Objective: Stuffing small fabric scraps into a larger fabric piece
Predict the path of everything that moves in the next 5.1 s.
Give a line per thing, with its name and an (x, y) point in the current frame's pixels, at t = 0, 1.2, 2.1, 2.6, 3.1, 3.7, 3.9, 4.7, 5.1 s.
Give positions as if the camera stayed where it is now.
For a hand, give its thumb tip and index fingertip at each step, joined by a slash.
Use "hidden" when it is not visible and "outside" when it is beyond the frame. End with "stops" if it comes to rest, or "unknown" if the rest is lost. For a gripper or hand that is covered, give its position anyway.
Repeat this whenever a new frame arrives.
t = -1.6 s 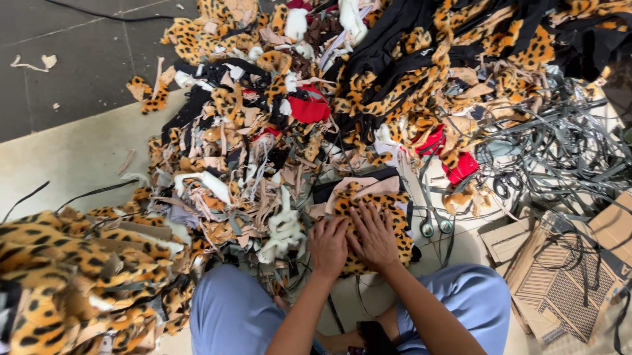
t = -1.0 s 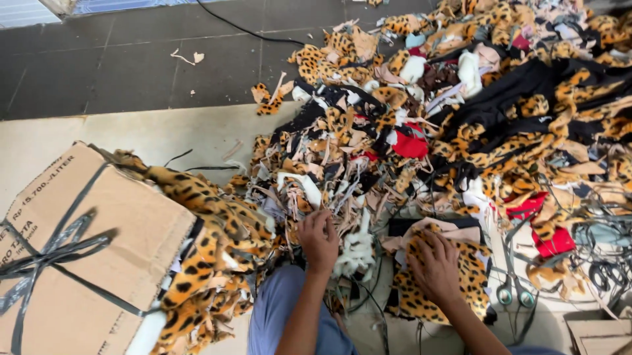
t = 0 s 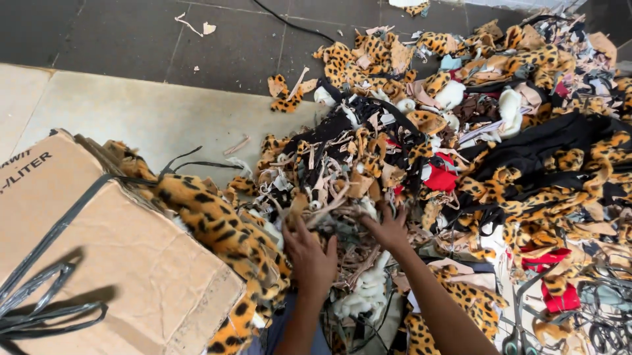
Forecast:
wide leopard-print scrap: hidden (357, 173) (395, 228) (420, 313) outside (456, 283) (454, 282) (457, 279) (460, 280)
fluffy white fabric strip: (363, 292) (363, 292) (363, 292) (363, 292) (363, 292) (363, 292) (363, 292) (363, 292) (380, 306)
tangle of beige and white fabric strips: (336, 202) (326, 188) (334, 208) stops
left hand: (335, 235)/(292, 211) (370, 240)/(364, 215) (385, 246)/(381, 237) (441, 312)/(425, 296) outside (437, 287)/(442, 285) (437, 285)/(439, 280) (459, 317)/(460, 291) (371, 328)/(380, 313)
right hand: (362, 215)/(381, 203) (360, 175)/(359, 160) (417, 255)/(401, 233) (430, 349)/(429, 353) outside (505, 302)/(511, 297) (500, 297)/(505, 291) (462, 313)/(469, 289) (447, 314)/(460, 290)

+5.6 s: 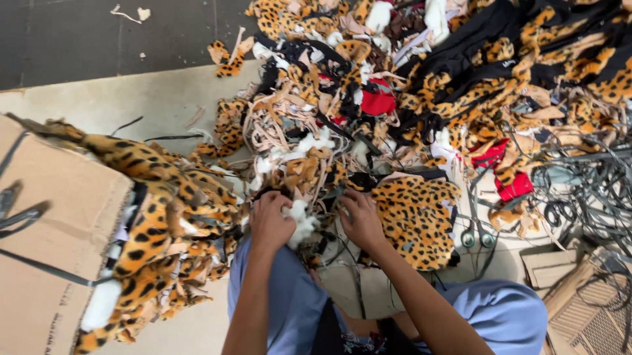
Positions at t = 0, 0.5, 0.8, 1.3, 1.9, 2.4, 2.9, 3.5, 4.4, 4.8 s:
thin tan-backed leopard strip: hidden (312, 197) (312, 222) (339, 218) (431, 229) (435, 224) (449, 217) (444, 218) (450, 211) (453, 214)
fluffy white fabric strip: (300, 222) (311, 234) (317, 241) stops
left hand: (289, 219)/(291, 208) (320, 231)/(321, 229) (299, 205)/(299, 207) (307, 209)/(309, 204) (417, 207)/(420, 199) (446, 216)/(423, 209) (454, 212)/(446, 205) (445, 194)/(434, 191) (439, 196)/(435, 199) (461, 199)/(456, 197)
right hand: (342, 211)/(338, 198) (323, 221)/(321, 220) (322, 238)/(330, 246) (376, 219)/(389, 228) (448, 248)/(442, 231) (439, 237)/(444, 231) (440, 232)/(460, 224) (436, 236)/(452, 231) (438, 225)/(446, 208) (442, 225)/(440, 220)

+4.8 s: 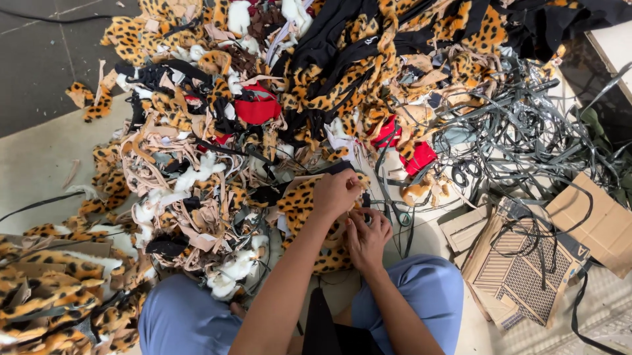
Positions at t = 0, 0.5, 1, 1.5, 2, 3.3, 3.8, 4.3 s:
small tan leopard scrap: hidden hidden hidden hidden hidden (197, 247) (240, 200) (213, 222)
fluffy white fabric strip: (235, 270) (235, 270) (235, 270) (235, 270) (243, 265) (196, 292) stops
left hand: (360, 189)/(356, 187) (339, 217)/(347, 215) (345, 195)/(343, 194) (339, 223)/(342, 206) (229, 266)/(230, 261) (175, 242)/(202, 236) (146, 253)/(143, 249) (199, 262)/(186, 261)
right hand: (349, 220)/(349, 214) (359, 218)/(363, 201) (347, 223)/(358, 200) (344, 234)/(348, 205) (288, 257)/(284, 242) (202, 253)/(202, 262) (229, 197)/(243, 192) (211, 219)/(213, 215)

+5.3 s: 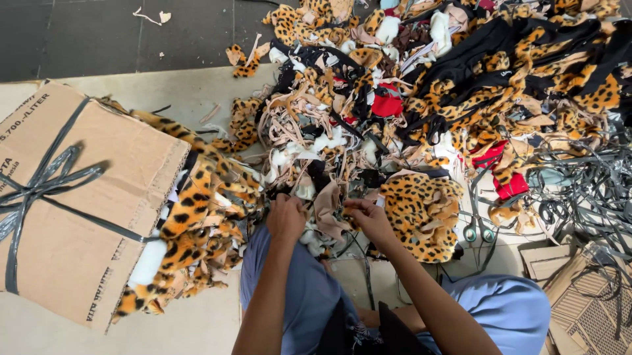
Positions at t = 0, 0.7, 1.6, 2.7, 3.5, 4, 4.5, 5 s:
small tan leopard scrap: (346, 206) (406, 209) (454, 211) (445, 198) hidden hidden hidden hidden
bunch of black, red, white and brown scraps: (346, 81) (346, 81) (346, 81) (346, 81) (346, 81) (346, 81) (354, 79) (362, 39)
oblong tan-backed leopard scrap: (365, 56) (365, 56) (365, 56) (365, 56) (365, 56) (365, 56) (365, 56) (397, 29)
tangle of beige and white fabric strips: (301, 141) (301, 141) (301, 141) (301, 141) (301, 140) (291, 120) stops
left hand: (302, 213)/(300, 213) (404, 213)/(397, 210) (452, 211)/(451, 208) (335, 224)/(337, 213) (339, 145)/(329, 128) (338, 47)/(305, 48) (340, 36)/(324, 60) (357, 9)/(341, 5)
right hand: (353, 213)/(345, 204) (417, 214)/(410, 215) (452, 218)/(457, 217) (382, 224)/(390, 202) (400, 189)/(405, 174) (436, 66)/(443, 60) (364, 59)/(390, 42) (355, 54)/(363, 30)

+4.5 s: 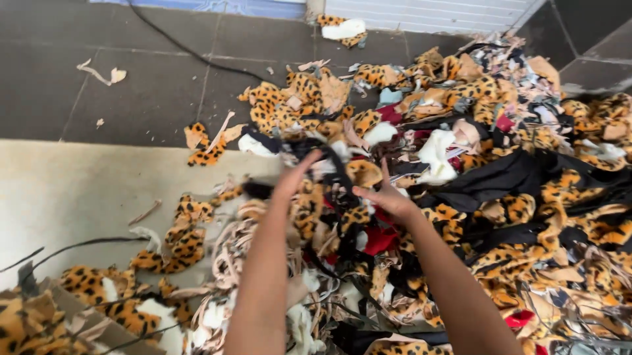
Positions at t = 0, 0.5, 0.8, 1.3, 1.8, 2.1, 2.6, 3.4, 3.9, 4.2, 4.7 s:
bunch of black, red, white and brown scraps: (336, 192) (346, 180) (280, 278) (265, 323) (268, 312) (264, 333) (276, 319) stops
oblong tan-backed leopard scrap: (363, 174) (397, 197) (331, 349) (300, 334) (257, 329) (268, 353) outside outside outside outside outside
left hand: (321, 152)/(301, 164) (339, 167)/(319, 142) (252, 322)/(234, 279) outside/(185, 351) outside outside outside outside outside outside outside
right hand: (348, 187)/(384, 159) (330, 223)/(348, 176) outside/(274, 338) outside/(282, 322) (283, 336)/(291, 317) (296, 338)/(305, 320) outside outside outside outside outside

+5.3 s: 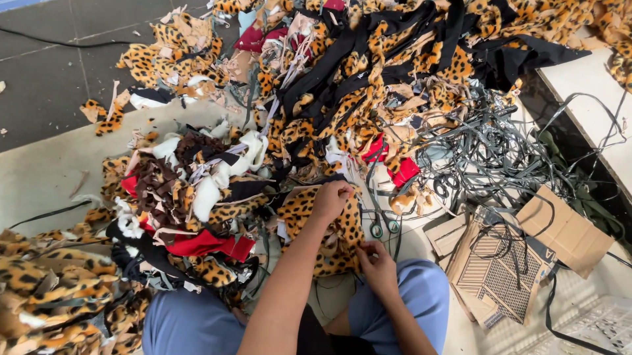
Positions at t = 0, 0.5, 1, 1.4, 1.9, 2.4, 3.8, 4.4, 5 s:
narrow leopard-print strip: hidden hidden hidden hidden hidden hidden (259, 223) (339, 230) (339, 222)
left hand: (348, 192)/(352, 195) (343, 213)/(343, 215) (347, 203)/(350, 191) (352, 212)/(343, 194) (178, 240)/(169, 233) (170, 271)/(165, 251) (260, 217)/(260, 211) (328, 202)/(312, 201) (328, 194)/(325, 186)
right hand: (359, 249)/(362, 249) (327, 249)/(341, 222) (324, 252)/(334, 223) (331, 251)/(334, 227) (254, 244)/(256, 229) (224, 227)/(223, 220) (267, 245)/(272, 264) (342, 263)/(345, 259) (337, 258)/(347, 246)

